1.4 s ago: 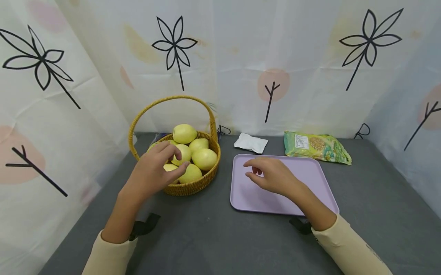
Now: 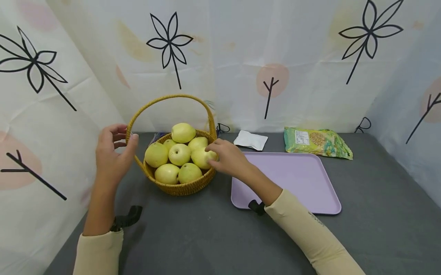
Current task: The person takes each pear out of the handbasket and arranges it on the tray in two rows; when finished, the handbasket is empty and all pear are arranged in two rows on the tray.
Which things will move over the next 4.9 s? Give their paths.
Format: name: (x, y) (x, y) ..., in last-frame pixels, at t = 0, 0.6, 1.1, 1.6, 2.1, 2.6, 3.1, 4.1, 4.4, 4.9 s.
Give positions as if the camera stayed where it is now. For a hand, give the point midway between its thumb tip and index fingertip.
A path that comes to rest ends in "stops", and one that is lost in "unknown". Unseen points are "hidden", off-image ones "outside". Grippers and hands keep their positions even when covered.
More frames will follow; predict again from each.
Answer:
yellow-green pear: (203, 158) (202, 157) (202, 157) (201, 157) (201, 155) (203, 153) (216, 147) (243, 150) (243, 155) (242, 154)
left hand: (128, 131) (132, 133) (132, 137) (132, 140) stops
right hand: (206, 157) (198, 158) (197, 159) (198, 158) (197, 153) (198, 152) (213, 142) (242, 149) stops

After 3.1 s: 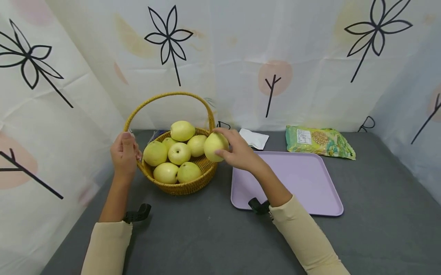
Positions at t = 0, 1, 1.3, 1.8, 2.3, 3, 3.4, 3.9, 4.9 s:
yellow-green pear: (216, 147) (244, 150) (243, 155) (242, 153) stops
right hand: (213, 141) (243, 149) (242, 153) (242, 151) (242, 150) (232, 134) (201, 138) (183, 129) (181, 134)

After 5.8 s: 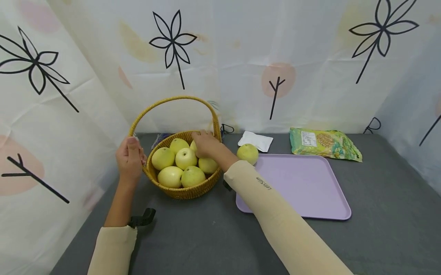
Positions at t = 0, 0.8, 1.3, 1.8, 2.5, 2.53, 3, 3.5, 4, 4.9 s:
yellow-green pear: (199, 146) (200, 146) (200, 145) (215, 152) (234, 152) (235, 152) (255, 144) (270, 149) (269, 156) (269, 156)
right hand: (192, 143) (196, 145) (195, 145) (212, 152) (229, 151) (230, 151) (254, 142) (267, 148) (267, 154) (266, 154)

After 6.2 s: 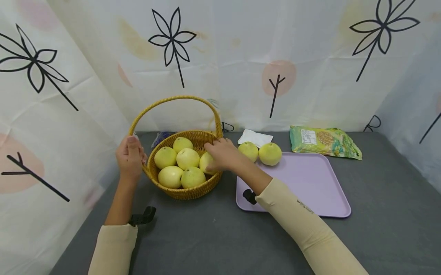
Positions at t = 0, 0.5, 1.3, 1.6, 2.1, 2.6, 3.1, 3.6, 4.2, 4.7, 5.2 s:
yellow-green pear: (209, 162) (210, 163) (209, 162) (208, 161) (199, 158) (195, 162) (198, 163) (206, 165) (217, 165) (237, 170) (270, 155)
right hand: (204, 160) (202, 158) (201, 160) (201, 157) (192, 155) (189, 158) (189, 160) (197, 163) (214, 162) (230, 170) (265, 154)

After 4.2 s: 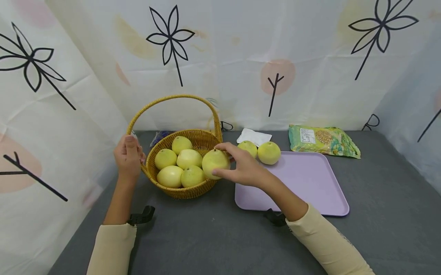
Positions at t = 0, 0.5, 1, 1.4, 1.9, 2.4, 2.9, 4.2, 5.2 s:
yellow-green pear: (216, 164) (236, 169) (269, 154) (285, 147) (295, 147) (294, 152) stops
right hand: (212, 161) (229, 170) (264, 153) (280, 144) (291, 142) (291, 148) (290, 151) (255, 135) (188, 151)

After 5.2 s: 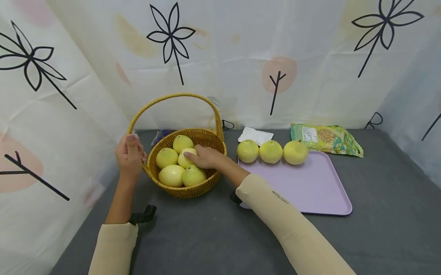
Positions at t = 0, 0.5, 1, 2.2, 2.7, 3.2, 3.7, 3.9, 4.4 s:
yellow-green pear: (189, 158) (197, 153) (196, 153) (198, 152) (205, 146) (224, 148) (233, 152) (235, 157) (238, 161)
right hand: (189, 150) (192, 149) (191, 152) (193, 149) (201, 144) (220, 146) (230, 150) (230, 153) (235, 157)

